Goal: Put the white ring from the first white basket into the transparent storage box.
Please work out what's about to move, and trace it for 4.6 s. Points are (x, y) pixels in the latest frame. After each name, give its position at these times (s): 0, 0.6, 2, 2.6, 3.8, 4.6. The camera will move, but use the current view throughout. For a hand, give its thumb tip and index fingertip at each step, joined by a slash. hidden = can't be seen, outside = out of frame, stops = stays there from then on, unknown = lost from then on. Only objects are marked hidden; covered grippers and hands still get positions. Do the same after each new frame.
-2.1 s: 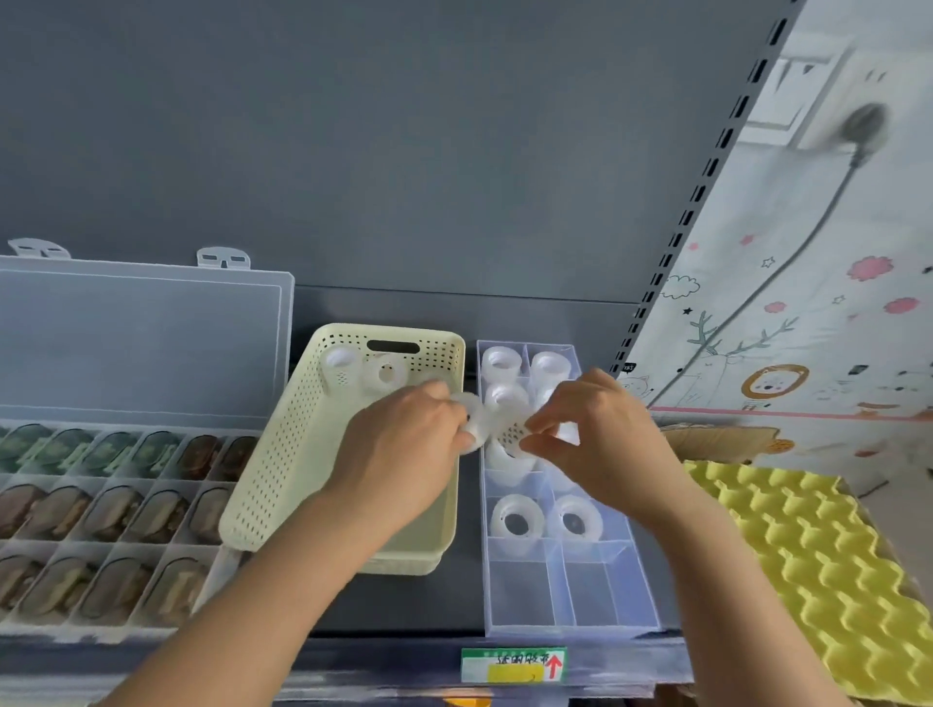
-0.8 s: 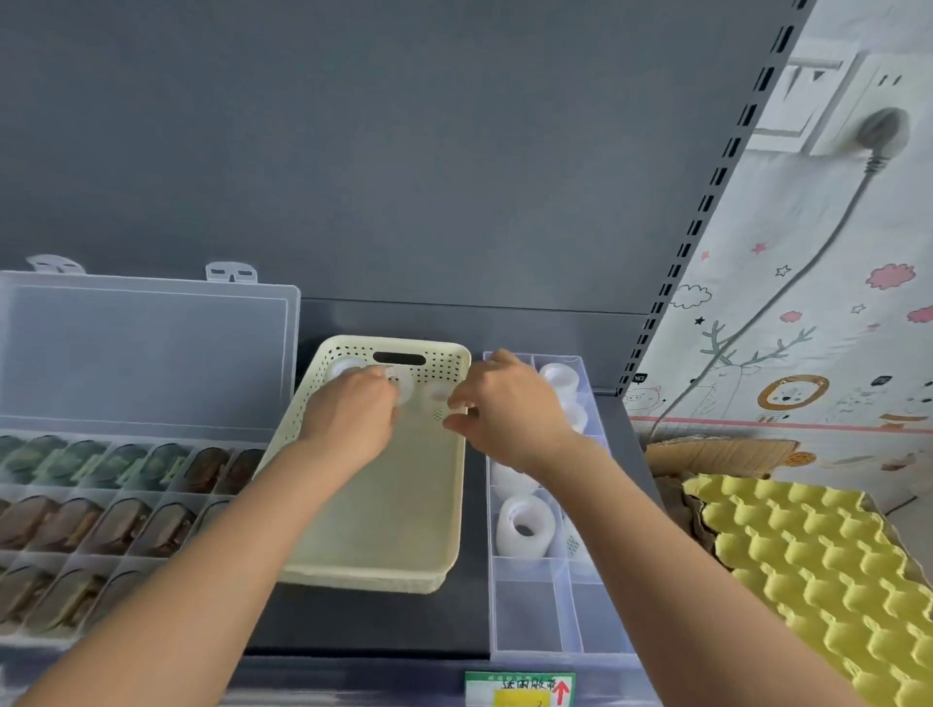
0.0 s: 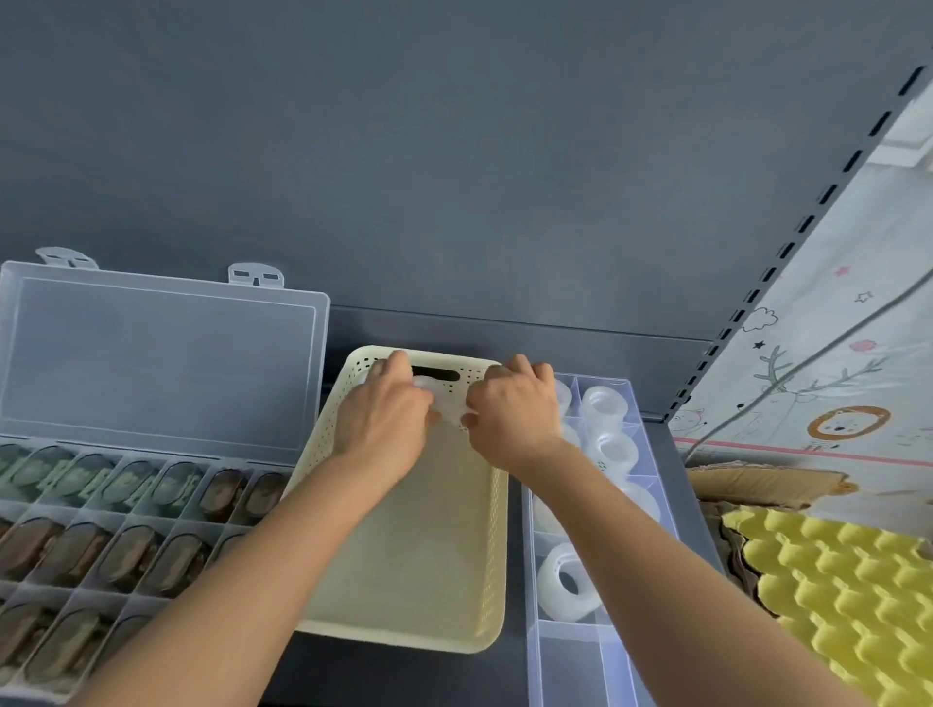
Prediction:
white tape ring: (430, 394) (561, 509) (571, 690) stops
white tape ring: (541, 456) (605, 488) outside stops
white tape ring: (377, 388) (377, 388) (377, 388) hidden (400, 377) (599, 677)
white tape ring: (382, 417) (382, 417) (382, 417) hidden (461, 404) (682, 682)
left hand: (435, 401)/(426, 403) (567, 505)/(552, 513) (592, 614)/(581, 604) (361, 408)/(368, 409) (392, 386)/(388, 383) (599, 676)/(597, 673)
right hand: (467, 407)/(476, 408) (607, 509)/(613, 495) (616, 607)/(624, 603) (422, 445)/(430, 434) (459, 413)/(465, 401) (685, 705)/(680, 682)

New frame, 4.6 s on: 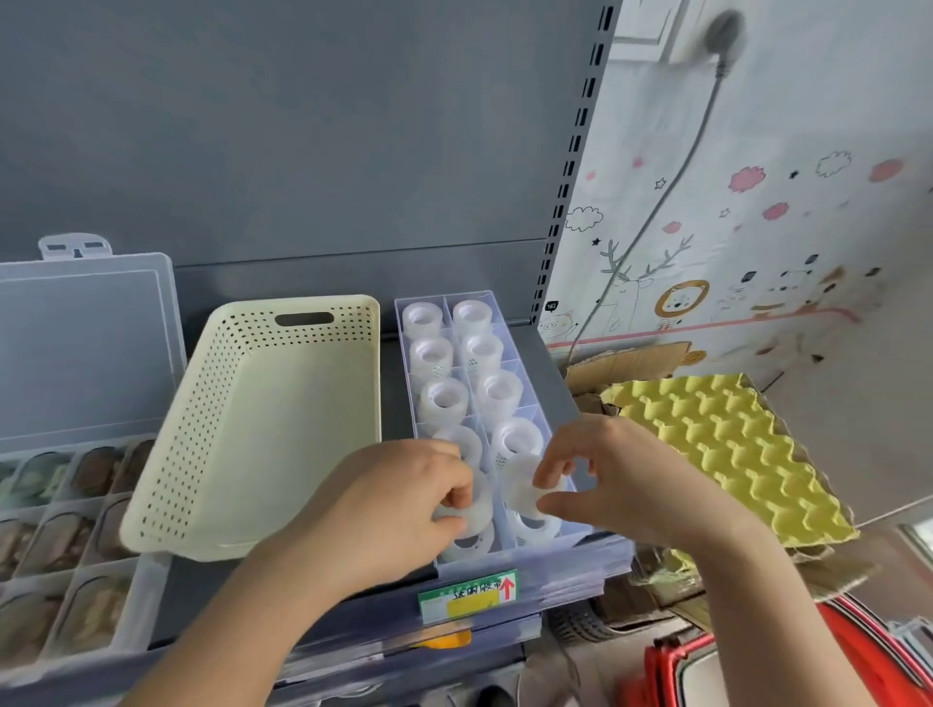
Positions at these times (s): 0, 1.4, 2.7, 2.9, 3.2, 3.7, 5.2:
white tape ring: (466, 503) (454, 533) (454, 533) hidden hidden hidden hidden
white tape ring: (528, 485) (548, 492) hidden hidden hidden hidden hidden
cream perforated basket: (270, 423) (285, 424) outside outside hidden hidden hidden
left hand: (466, 502)/(466, 501) (205, 433)/(181, 410) outside unknown
right hand: (533, 501)/(529, 488) (339, 420)/(385, 407) (18, 500)/outside outside outside unknown

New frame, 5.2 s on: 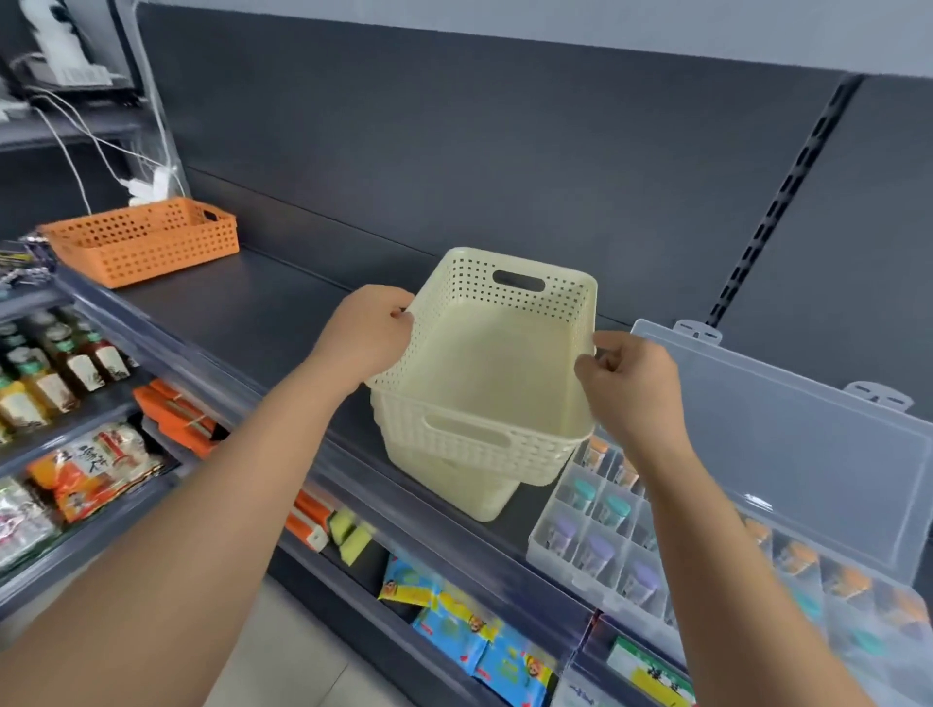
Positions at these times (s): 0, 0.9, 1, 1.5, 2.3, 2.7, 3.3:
cream perforated basket: (493, 364) (484, 364) (483, 368) (464, 354) (235, 253) (192, 236) (195, 237)
stack of cream baskets: (452, 474) (452, 474) (452, 474) (436, 458) (227, 342) (186, 316) (188, 315)
left hand: (397, 315)/(416, 316) (413, 321)/(428, 336) (415, 329)/(427, 342) (402, 327)/(416, 336) (189, 240)/(201, 247) (161, 221)/(182, 226) (165, 230)/(177, 229)
right hand: (601, 370)/(616, 376) (565, 392)/(575, 383) (559, 396)/(567, 376) (541, 373)/(532, 378) (275, 264)/(281, 257) (227, 241)/(214, 230) (208, 236)/(235, 236)

